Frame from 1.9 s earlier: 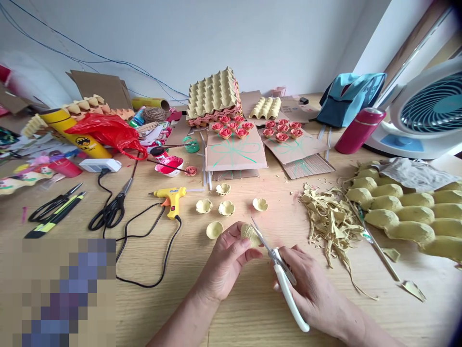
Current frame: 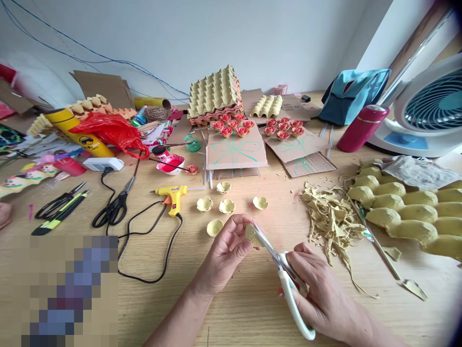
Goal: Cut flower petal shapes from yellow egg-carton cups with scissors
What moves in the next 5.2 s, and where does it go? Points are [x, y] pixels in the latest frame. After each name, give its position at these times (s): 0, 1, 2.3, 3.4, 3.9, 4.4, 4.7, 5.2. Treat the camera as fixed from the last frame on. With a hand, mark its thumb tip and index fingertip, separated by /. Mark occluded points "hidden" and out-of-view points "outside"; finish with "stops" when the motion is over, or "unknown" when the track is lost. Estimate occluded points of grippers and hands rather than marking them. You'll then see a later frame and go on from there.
white-handled scissors: [283, 267] [282, 262] [290, 256] [311, 223] [292, 253] [293, 252] [287, 259] [276, 267]
yellow egg-carton cup: [253, 234] [253, 230] [252, 230] [278, 246] [236, 212] [248, 220] [241, 216] [242, 218]
left hand: [254, 242]/[255, 226] [254, 239]/[249, 227] [252, 234]/[243, 219] [275, 251]/[274, 253] [236, 221]/[237, 217] [248, 226]/[248, 229] [243, 223]/[241, 227] [242, 227]/[242, 228]
right hand: [279, 280]/[298, 292] [278, 274]/[292, 285] [285, 268]/[286, 281] [291, 249]/[290, 234] [299, 255]/[288, 287] [298, 253]/[279, 271] [293, 266]/[277, 284] [271, 286]/[277, 295]

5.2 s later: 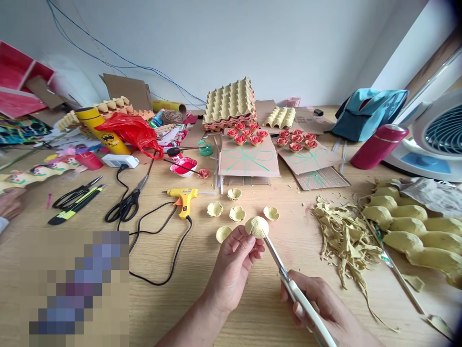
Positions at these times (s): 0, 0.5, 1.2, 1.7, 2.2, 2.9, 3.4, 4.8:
left hand: [257, 237]/[256, 237] [259, 239]/[259, 240] [260, 239]/[261, 237] [258, 239]/[259, 236] [258, 238]/[259, 235] [246, 244]/[253, 240] [253, 239]/[256, 239] [265, 245]/[261, 246]
right hand: [285, 303]/[288, 314] [284, 303]/[287, 313] [288, 305]/[288, 316] [288, 298]/[292, 315] [285, 295]/[301, 316] [291, 312]/[291, 323] [279, 304]/[289, 314] [282, 299]/[289, 309]

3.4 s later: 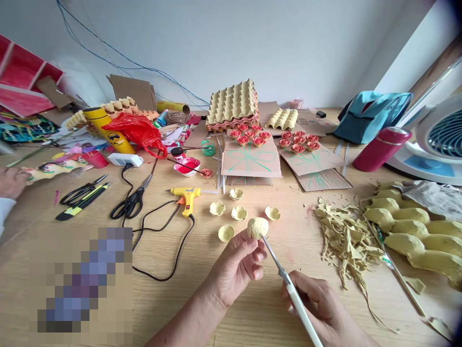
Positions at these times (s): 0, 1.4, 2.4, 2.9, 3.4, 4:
yellow egg-carton cup: [258, 228] [264, 230] [263, 231] [249, 223] [255, 236] [259, 231]
left hand: [255, 236]/[257, 237] [267, 243]/[262, 244] [267, 243]/[263, 244] [248, 236]/[249, 231] [244, 233]/[249, 232] [266, 243]/[259, 245]

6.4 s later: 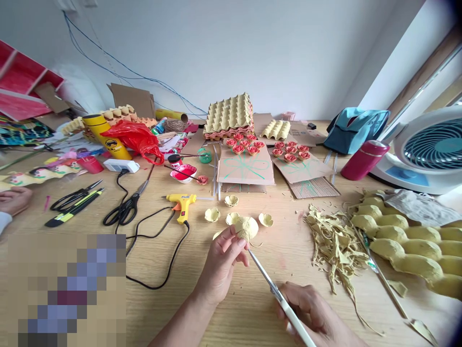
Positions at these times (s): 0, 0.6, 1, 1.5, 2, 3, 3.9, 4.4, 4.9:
white-handled scissors: [279, 297] [311, 281] [319, 279] [324, 282] [324, 281] [308, 272] [327, 284] [321, 281] [310, 274]
yellow egg-carton cup: [246, 228] [246, 228] [247, 227] [252, 230] [256, 224] [252, 225] stops
left hand: [248, 238]/[249, 236] [250, 237]/[249, 240] [245, 237]/[246, 244] [246, 238]/[251, 243] [251, 228]/[250, 234] [227, 245]/[228, 239] [261, 232]/[258, 215] [243, 227]/[243, 218] [222, 245]/[223, 245]
right hand: [275, 317]/[291, 329] [310, 293]/[298, 303] [319, 295]/[305, 303] [322, 296]/[311, 306] [323, 297]/[312, 311] [303, 284]/[304, 304] [324, 305]/[311, 309] [319, 296]/[307, 302] [308, 291]/[302, 306]

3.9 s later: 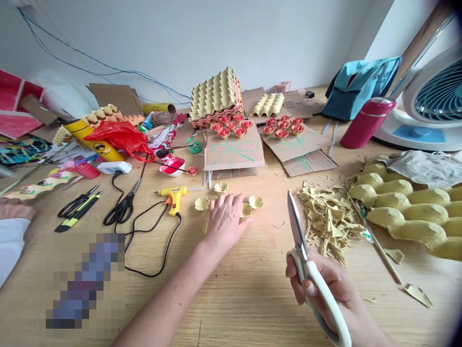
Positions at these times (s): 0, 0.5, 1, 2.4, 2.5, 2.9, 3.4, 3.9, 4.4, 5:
white-handled scissors: [305, 262] [302, 259] [291, 253] [272, 260] stops
yellow egg-carton cup: [206, 227] [209, 226] [211, 225] [247, 214] stops
left hand: [250, 216]/[246, 199] [230, 214]/[229, 204] [212, 233]/[213, 232] [241, 219]/[242, 217] [240, 219]/[242, 217] [239, 220]/[242, 220] [239, 220]/[242, 221] [239, 220]/[242, 220] [239, 220]/[243, 219] [244, 221]/[250, 224]
right hand: [299, 283]/[290, 286] [295, 274]/[288, 280] [286, 270]/[284, 283] [265, 277]/[274, 288] [265, 277]/[273, 288] [263, 277]/[273, 289] [264, 280]/[269, 289] [264, 280]/[270, 290] [264, 278]/[273, 290] [264, 270]/[277, 286]

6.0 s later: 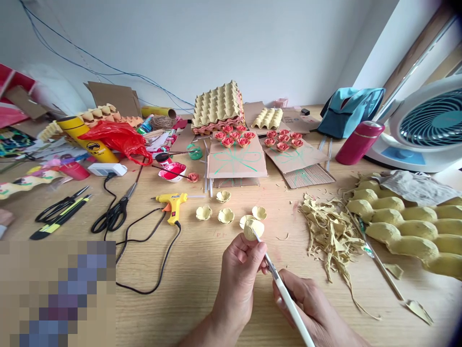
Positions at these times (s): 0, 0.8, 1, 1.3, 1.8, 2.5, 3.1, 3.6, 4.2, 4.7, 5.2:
yellow egg-carton cup: [253, 229] [253, 228] [254, 225] [244, 220] [247, 224] [250, 227] [250, 228] [250, 228] [240, 224] [247, 229] [249, 228]
left hand: [269, 241]/[263, 249] [270, 241]/[264, 250] [262, 236]/[262, 241] [246, 229]/[245, 234] [240, 227]/[240, 235] [255, 236]/[253, 241] [258, 238]/[256, 240] [258, 238]/[256, 238] [244, 232]/[244, 235] [239, 230]/[244, 236] [256, 237]/[252, 241]
right hand: [272, 293]/[289, 310] [273, 292]/[290, 309] [273, 293]/[286, 309] [268, 304]/[286, 318] [276, 299]/[279, 313] [275, 298]/[280, 313] [276, 298]/[279, 313] [276, 292]/[286, 310] [272, 302]/[286, 318] [279, 299]/[283, 315] [274, 298]/[279, 312]

